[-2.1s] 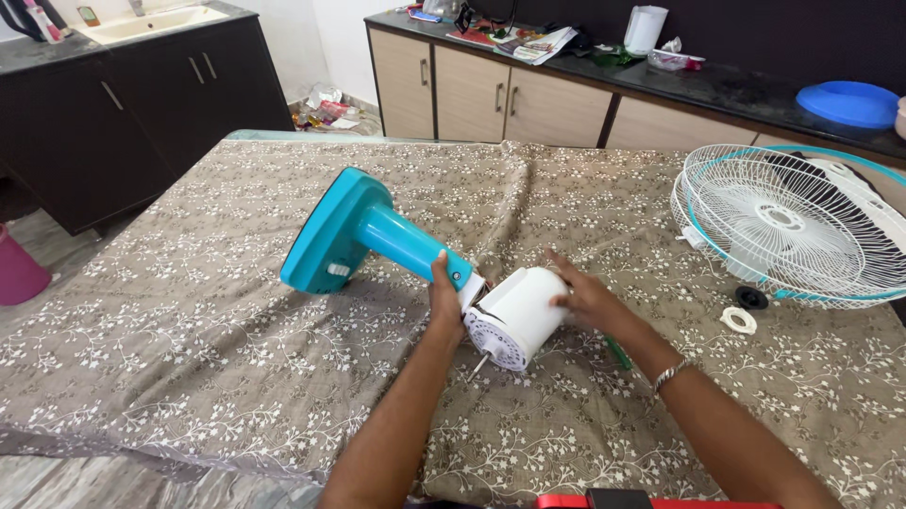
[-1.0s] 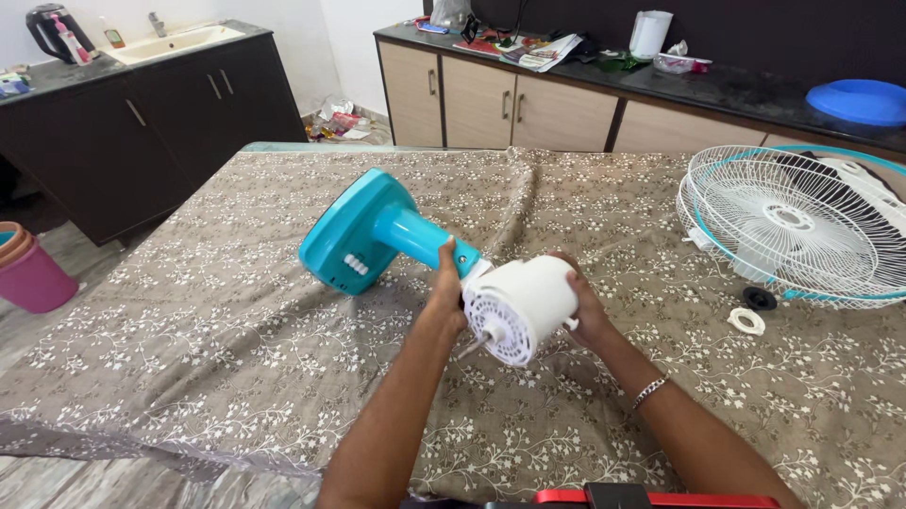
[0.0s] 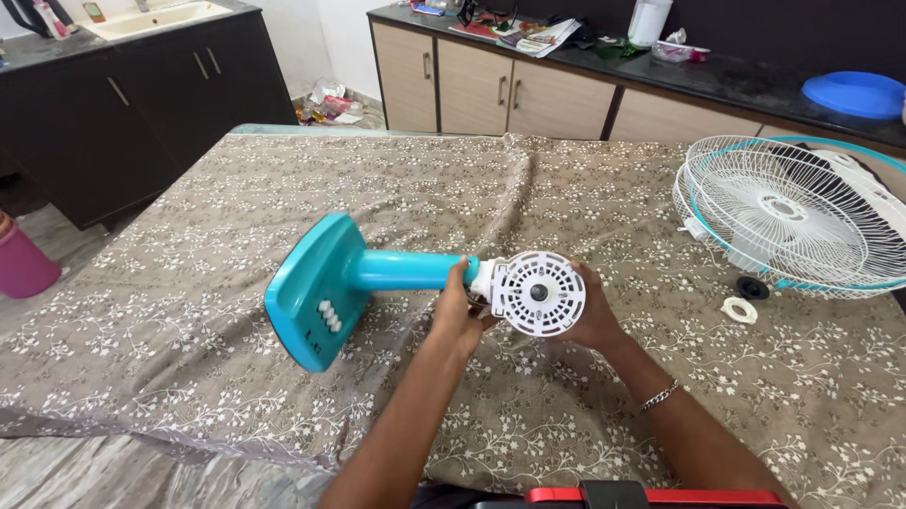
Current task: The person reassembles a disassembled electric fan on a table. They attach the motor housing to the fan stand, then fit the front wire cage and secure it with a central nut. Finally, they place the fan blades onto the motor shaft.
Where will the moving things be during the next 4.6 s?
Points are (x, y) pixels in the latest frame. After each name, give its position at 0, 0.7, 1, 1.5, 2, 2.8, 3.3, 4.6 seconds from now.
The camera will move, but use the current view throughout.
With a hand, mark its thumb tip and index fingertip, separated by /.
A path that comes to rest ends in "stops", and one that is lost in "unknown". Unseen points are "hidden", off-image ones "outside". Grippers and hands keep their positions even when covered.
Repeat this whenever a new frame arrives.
teal fan stand with white motor housing: (418, 271) (421, 284) (418, 282) (417, 283) (415, 283) (400, 289) (403, 292) (405, 279)
left hand: (462, 260)/(483, 270) (494, 317)/(474, 314) (523, 328)/(518, 249) (512, 316)/(509, 258) (514, 319)/(508, 261) (505, 302)/(516, 252) (512, 300)/(515, 241) (521, 291)/(508, 237)
right hand: (540, 345)/(572, 264) (547, 334)/(577, 243) (546, 323)/(569, 243) (543, 331)/(568, 240) (547, 331)/(556, 254) (531, 318)/(568, 265) (525, 304)/(530, 289) (528, 309)/(589, 234)

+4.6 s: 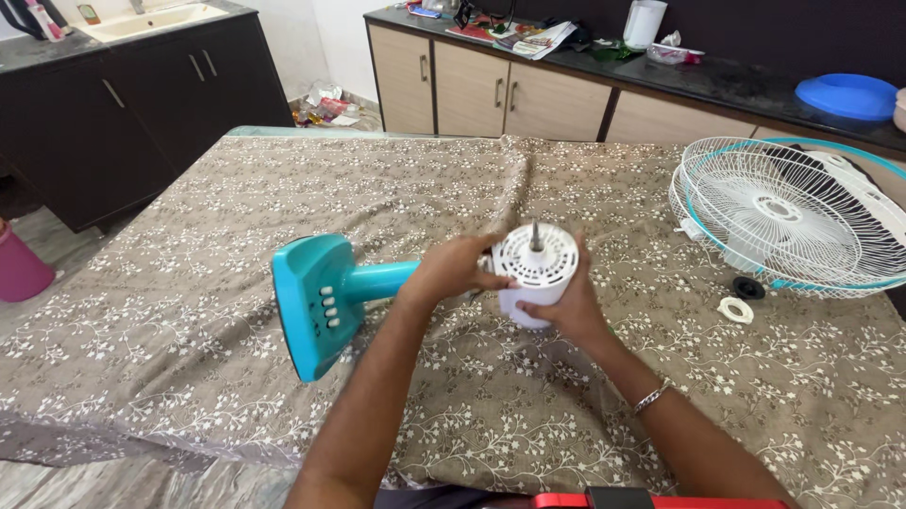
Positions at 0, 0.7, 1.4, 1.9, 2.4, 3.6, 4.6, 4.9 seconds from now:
teal fan stand with white motor housing: (396, 279) (412, 281) (416, 280) (410, 280) (409, 277) (426, 280) (422, 272) (425, 270)
left hand: (512, 290)/(500, 236) (542, 308)/(534, 227) (548, 308)/(536, 234) (538, 306)/(542, 234) (517, 313)/(503, 241) (550, 316)/(513, 240) (535, 324)/(511, 242) (531, 312)/(519, 231)
right hand: (520, 308)/(581, 233) (519, 323)/(555, 264) (525, 322)/(556, 265) (524, 326)/(559, 260) (519, 330)/(560, 262) (549, 311)/(565, 263) (604, 263)/(622, 252) (733, 240)/(754, 227)

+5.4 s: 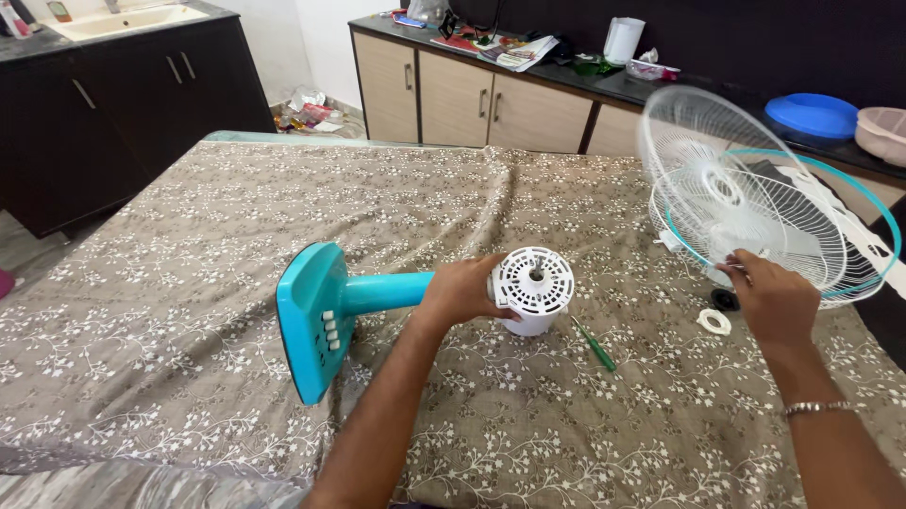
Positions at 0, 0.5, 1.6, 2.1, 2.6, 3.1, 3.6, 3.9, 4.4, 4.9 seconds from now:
teal fan stand with white motor housing: (405, 290) (389, 304) (387, 295) (402, 307) stops
white wire fan cage with open hub: (725, 187) (575, 213) (525, 270) (521, 276) (524, 273) (527, 273) (525, 273) (525, 276) (530, 286) (532, 288)
left hand: (518, 324)/(508, 257) (505, 269)/(510, 238) (487, 271)/(488, 268) (455, 263)/(448, 239) (401, 275)/(392, 269) (392, 253)/(395, 232) (391, 249)/(390, 237) (391, 256)/(384, 241) (530, 300)/(524, 243) (535, 296)/(533, 264)
right hand: (722, 267)/(738, 259) (670, 372)/(668, 374) (628, 405)/(618, 344) (532, 261)/(513, 244) (524, 260)/(519, 247) (526, 263)/(520, 254) (527, 265)/(519, 259) (528, 270)/(518, 264) (529, 268)/(528, 261) (632, 256)/(674, 201)

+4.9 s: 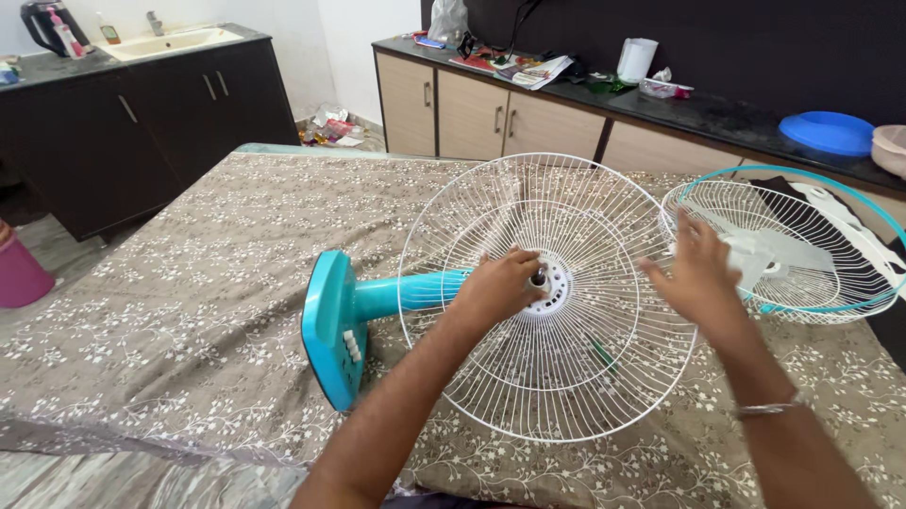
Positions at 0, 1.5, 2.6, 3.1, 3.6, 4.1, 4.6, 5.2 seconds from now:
white plastic ring nut: hidden (720, 329) (535, 276) stops
left hand: (544, 298)/(543, 268) (544, 280)/(539, 264) (544, 321)/(527, 243) (545, 306)/(536, 253) (543, 303)/(540, 254) (536, 303)/(537, 256) (536, 312)/(539, 253) (535, 321)/(537, 247)
right hand: (640, 262)/(681, 208) (702, 332)/(718, 321) (545, 270)/(540, 251) (543, 271)/(539, 262) (549, 270)/(542, 256) (638, 246)/(667, 226) (649, 263)/(667, 250) (544, 292)/(546, 258)

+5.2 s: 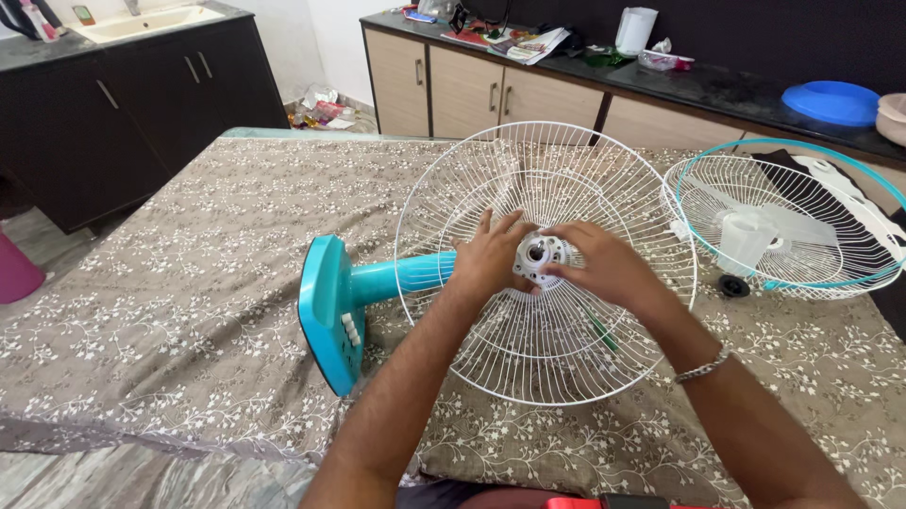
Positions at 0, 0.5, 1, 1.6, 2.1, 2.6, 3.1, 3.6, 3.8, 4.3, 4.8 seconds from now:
left hand: (534, 302)/(535, 227) (533, 303)/(533, 227) (533, 303)/(533, 229) (534, 302)/(534, 227) (532, 303)/(533, 227) (533, 302)/(530, 227) (532, 302)/(533, 227) (529, 300)/(529, 227) (528, 298)/(530, 224) (536, 305)/(526, 212) (538, 307)/(529, 203)
right hand: (543, 273)/(545, 239) (533, 283)/(537, 241) (534, 279)/(536, 245) (538, 277)/(541, 247) (537, 270)/(559, 245) (525, 277)/(542, 236) (533, 271)/(550, 250) (538, 296)/(540, 232) (533, 303)/(533, 235) (536, 286)/(537, 234) (535, 281)/(534, 243)

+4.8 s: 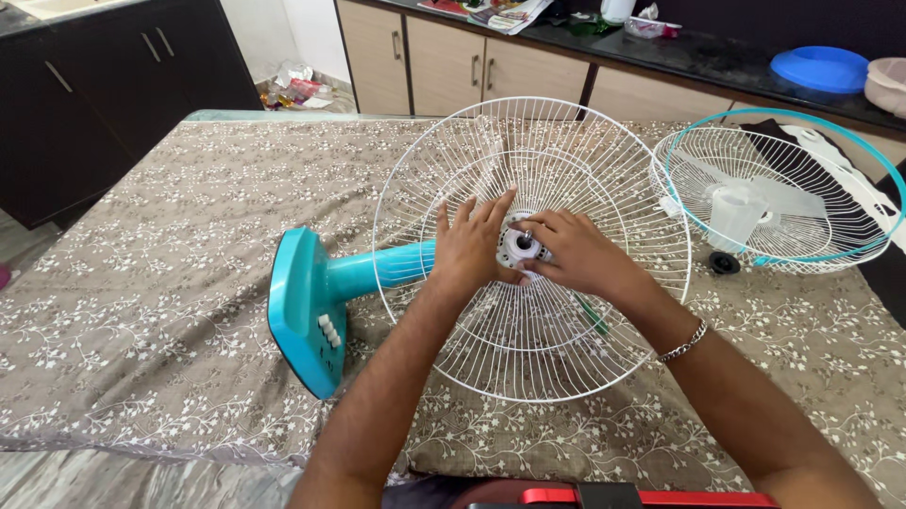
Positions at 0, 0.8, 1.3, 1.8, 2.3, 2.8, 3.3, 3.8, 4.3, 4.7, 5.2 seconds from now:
right hand: (519, 269)/(517, 229) (520, 268)/(540, 239) (535, 264)/(519, 229) (516, 265)/(518, 227) (515, 269)/(548, 246) (542, 263)/(517, 226) (513, 263)/(526, 231) (519, 270)/(515, 227) (522, 264)/(538, 228) (511, 251)/(551, 257) (540, 264)/(515, 227)

